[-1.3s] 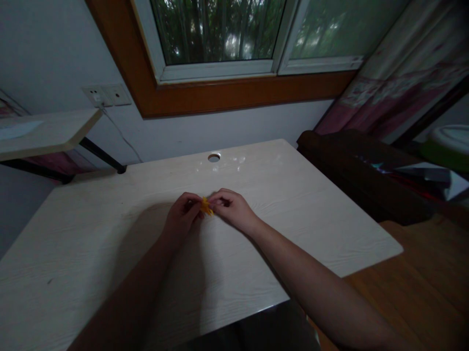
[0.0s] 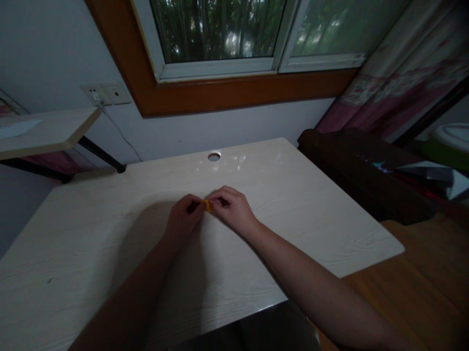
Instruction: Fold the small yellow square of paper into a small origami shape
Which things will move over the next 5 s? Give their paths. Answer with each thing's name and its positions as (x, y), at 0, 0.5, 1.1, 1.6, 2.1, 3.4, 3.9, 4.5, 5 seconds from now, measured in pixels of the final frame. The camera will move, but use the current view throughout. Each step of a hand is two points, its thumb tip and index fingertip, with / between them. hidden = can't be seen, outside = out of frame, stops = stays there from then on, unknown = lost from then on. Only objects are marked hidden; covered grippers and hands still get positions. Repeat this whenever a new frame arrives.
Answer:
right hand: (213, 202)/(208, 203) (212, 206)/(208, 206) (211, 206)/(208, 207) (212, 203)/(210, 203) (211, 207)/(208, 201) (212, 201)/(210, 192) (214, 197)/(211, 196) (215, 197)/(213, 193) (212, 203)/(210, 202)

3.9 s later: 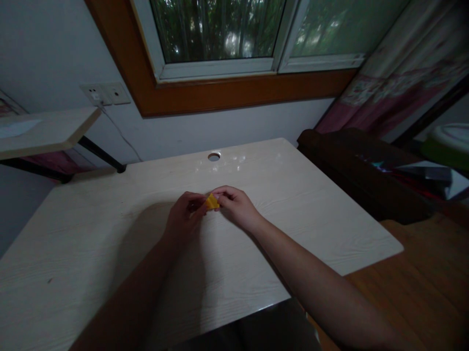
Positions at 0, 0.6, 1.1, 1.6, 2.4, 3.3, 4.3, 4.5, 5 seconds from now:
right hand: (214, 197)/(211, 196) (215, 196)/(214, 192) (212, 203)/(210, 202) (216, 200)/(210, 200) (219, 204)/(215, 203) (215, 203)/(214, 205) (213, 201)/(218, 193) (213, 202)/(220, 191) (215, 196)/(222, 188)

